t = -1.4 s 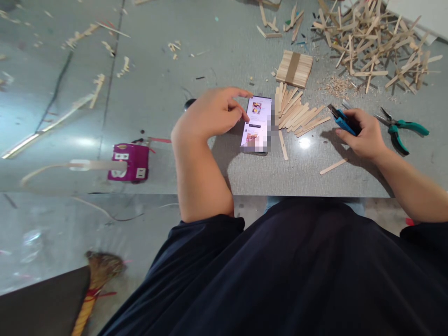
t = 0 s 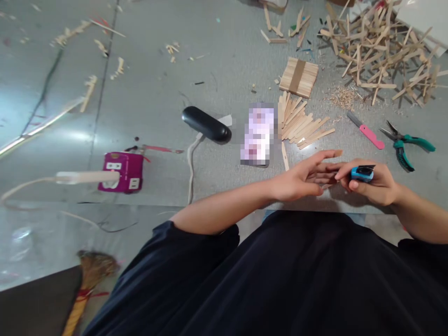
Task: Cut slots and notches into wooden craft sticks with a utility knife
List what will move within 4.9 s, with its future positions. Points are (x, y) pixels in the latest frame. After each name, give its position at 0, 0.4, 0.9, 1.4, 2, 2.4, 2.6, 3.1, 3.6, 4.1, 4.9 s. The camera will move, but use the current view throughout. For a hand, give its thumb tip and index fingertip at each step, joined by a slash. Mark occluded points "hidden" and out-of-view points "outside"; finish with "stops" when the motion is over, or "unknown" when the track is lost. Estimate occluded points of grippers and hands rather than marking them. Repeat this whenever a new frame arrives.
blue-handled cutters: (362, 173) (359, 166) (367, 163) (366, 164) (363, 164) (362, 161) (361, 159) (360, 156) (361, 156) (361, 154) (359, 152)
left hand: (325, 197)/(346, 155) (322, 191)/(339, 149) (321, 186)/(337, 147) (321, 183)/(337, 154) (321, 186)/(338, 158) (297, 165)/(314, 144) (248, 120)/(255, 108) (244, 120)/(255, 109) (244, 120)/(255, 114) (245, 120)/(257, 116) (247, 121)/(259, 115)
right hand: (348, 187)/(338, 181) (347, 179)/(337, 173) (349, 176)/(340, 166) (349, 175)/(339, 167) (347, 174)/(338, 166) (345, 170)/(338, 163) (344, 168)/(338, 160) (345, 163)/(339, 157) (345, 162)/(340, 157) (346, 161)/(341, 156) (345, 158)/(339, 153)

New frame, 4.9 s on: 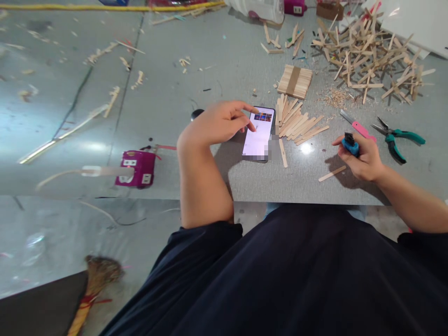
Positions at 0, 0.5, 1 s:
left hand: (247, 121)/(259, 116) (242, 119)/(254, 114) (244, 167)/(243, 148)

